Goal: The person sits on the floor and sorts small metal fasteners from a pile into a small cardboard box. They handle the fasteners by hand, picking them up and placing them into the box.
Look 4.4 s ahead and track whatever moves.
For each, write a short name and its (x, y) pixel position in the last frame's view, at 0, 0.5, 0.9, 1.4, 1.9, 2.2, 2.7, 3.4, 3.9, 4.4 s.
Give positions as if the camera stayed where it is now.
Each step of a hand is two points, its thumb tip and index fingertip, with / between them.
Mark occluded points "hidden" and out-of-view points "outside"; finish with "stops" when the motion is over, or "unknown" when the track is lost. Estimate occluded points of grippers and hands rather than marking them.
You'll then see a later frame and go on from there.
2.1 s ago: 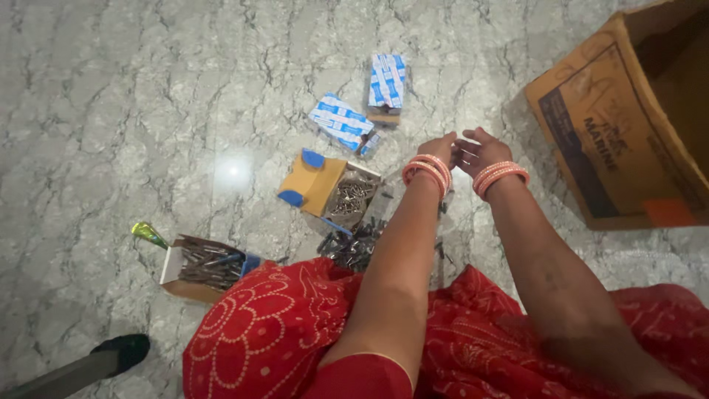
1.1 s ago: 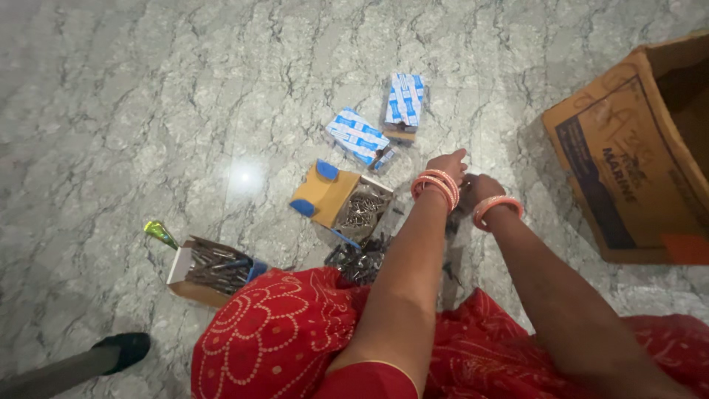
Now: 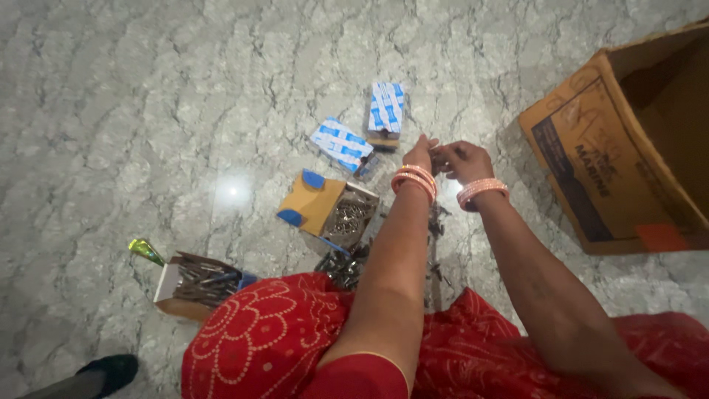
handful of small metal screws: (433, 157) (430, 167) (426, 164) (413, 164) (417, 177) (426, 205) (450, 238) (464, 276) (438, 244) (411, 216)
left hand: (421, 137)/(438, 141) (419, 141)/(434, 152) (417, 137)/(430, 149) (405, 139)/(419, 150) (405, 145)/(423, 158) (406, 172)/(431, 180) (433, 206)/(450, 205) (461, 250)/(468, 237) (425, 210)/(440, 209) (384, 187)/(414, 189)
right hand: (444, 148)/(441, 151) (445, 198)/(448, 195) (429, 200)/(431, 197) (426, 192)/(434, 193) (436, 192)/(441, 188) (449, 214)/(449, 211) (469, 260)/(470, 252) (492, 305)/(486, 296) (464, 260)/(454, 254) (439, 224)/(430, 222)

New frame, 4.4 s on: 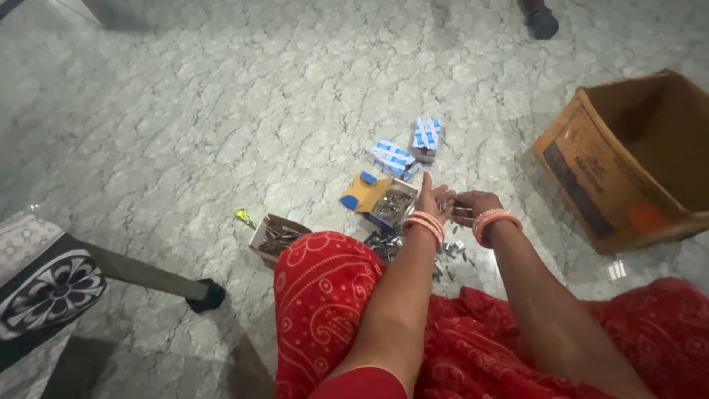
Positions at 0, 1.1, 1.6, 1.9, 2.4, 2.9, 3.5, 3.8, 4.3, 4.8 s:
left hand: (423, 175)/(447, 187) (420, 175)/(445, 184) (447, 176)/(461, 193) (474, 178)/(461, 183) (460, 158)/(454, 167) (435, 157)/(437, 169) (386, 162)/(400, 170) (412, 180)/(409, 180) (435, 211)/(432, 189) (445, 230)/(450, 204)
right hand: (461, 194)/(454, 196) (448, 191)/(445, 198) (465, 194)/(456, 195) (455, 201)/(451, 210) (462, 168)/(448, 178) (439, 166)/(429, 173) (422, 164)/(408, 172) (413, 182)/(410, 180) (440, 201)/(436, 181) (458, 226)/(457, 197)

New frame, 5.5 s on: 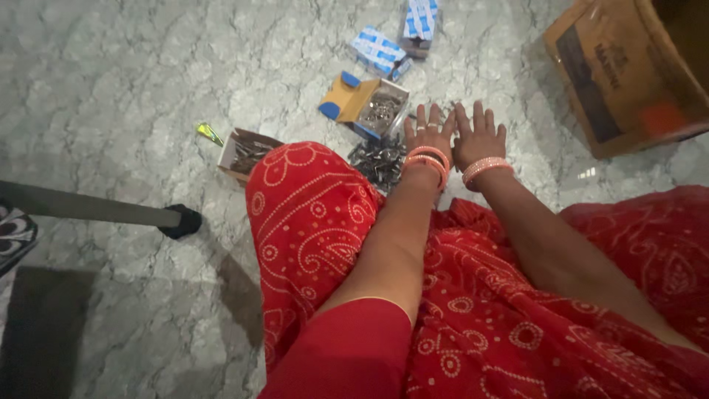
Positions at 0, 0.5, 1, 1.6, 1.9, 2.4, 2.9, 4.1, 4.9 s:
left hand: (447, 142)/(452, 110) (440, 134)/(443, 108) (434, 128)/(437, 100) (429, 126)/(435, 92) (435, 121)/(432, 92) (425, 120)/(424, 92) (421, 113)/(421, 110) (414, 91)/(408, 104) (411, 94)/(407, 101)
right hand: (456, 139)/(460, 104) (447, 136)/(450, 101) (444, 126)/(444, 95) (443, 118)/(445, 88) (444, 117)/(446, 87) (464, 98)/(452, 75) (452, 95)/(444, 83) (435, 98)/(430, 91) (414, 89)/(419, 85)

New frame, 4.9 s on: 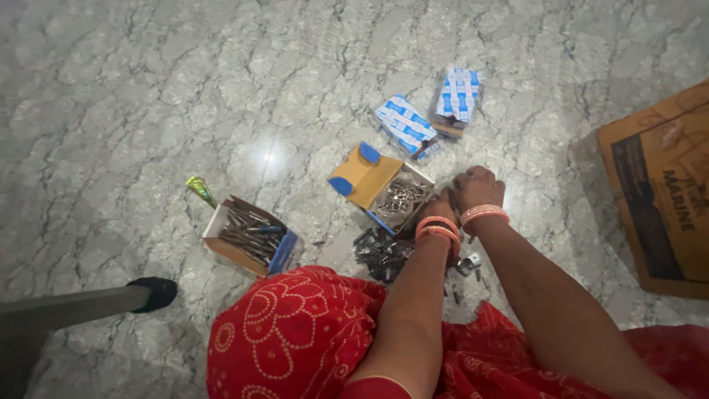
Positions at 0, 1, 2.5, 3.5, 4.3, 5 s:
left hand: (446, 193)/(441, 194) (450, 181)/(455, 179) (452, 193)/(453, 186) (472, 182)/(476, 176) (467, 169)/(476, 178) (469, 165)/(472, 182)
right hand: (452, 190)/(457, 185) (460, 194)/(466, 191) (470, 198)/(470, 192) (477, 207)/(479, 200) (504, 201)/(502, 197) (492, 216)/(491, 213)

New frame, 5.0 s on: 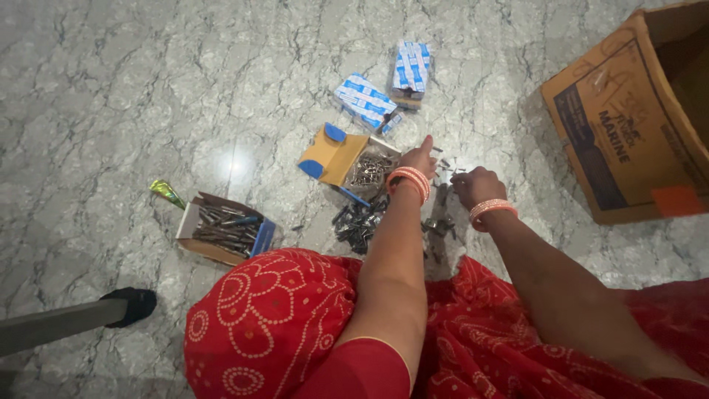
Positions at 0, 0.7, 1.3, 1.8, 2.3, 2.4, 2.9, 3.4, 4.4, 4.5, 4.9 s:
handful of small metal screws: hidden hidden hidden (456, 139) (457, 152) (455, 153) (453, 154) (455, 159) stops
left hand: (429, 137)/(434, 154) (430, 134)/(438, 154) (460, 97)/(474, 121) (445, 98)/(467, 122) (448, 110)/(461, 129) (448, 110)/(460, 131) (449, 111)/(459, 131) (453, 115)/(460, 136) (452, 116)/(461, 138) (450, 118)/(459, 139) (447, 115)/(465, 137)
right hand: (456, 183)/(455, 180) (436, 181)/(445, 182) (467, 139)/(471, 134) (488, 147)/(487, 144) (473, 199)/(459, 194) (471, 194)/(457, 190) (490, 189)/(483, 182) (479, 189)/(478, 188) (465, 180)/(473, 177) (470, 160)/(474, 161) (468, 148)/(467, 148)

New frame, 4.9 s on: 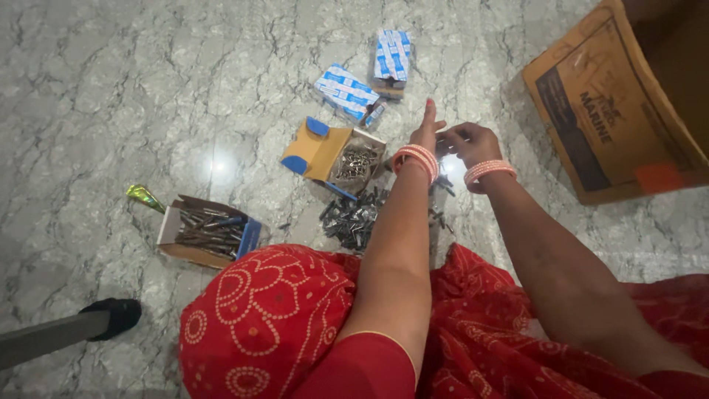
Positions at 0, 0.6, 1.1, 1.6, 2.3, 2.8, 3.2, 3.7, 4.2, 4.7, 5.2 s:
handful of small metal screws: (434, 149) (436, 152) (433, 151) (430, 151) (427, 149) (428, 152) (429, 156) (423, 152) (423, 152) (421, 156) (427, 156)
left hand: (427, 103)/(446, 124) (429, 109)/(442, 130) (424, 111)/(442, 132) (420, 113)/(435, 133) (416, 111)/(432, 130) (421, 114)/(434, 135) (422, 115)/(437, 138) (410, 114)/(430, 138) (413, 112)/(430, 135) (412, 116)/(428, 138) (413, 116)/(434, 138)
right hand: (449, 136)/(448, 136) (449, 174)/(454, 177) (450, 143)/(446, 145) (451, 194)/(448, 184) (435, 188)/(431, 186) (448, 173)/(449, 169) (444, 169)/(446, 173) (435, 169)/(434, 169) (443, 184)/(439, 183) (438, 181)/(439, 183) (452, 147)/(449, 149)

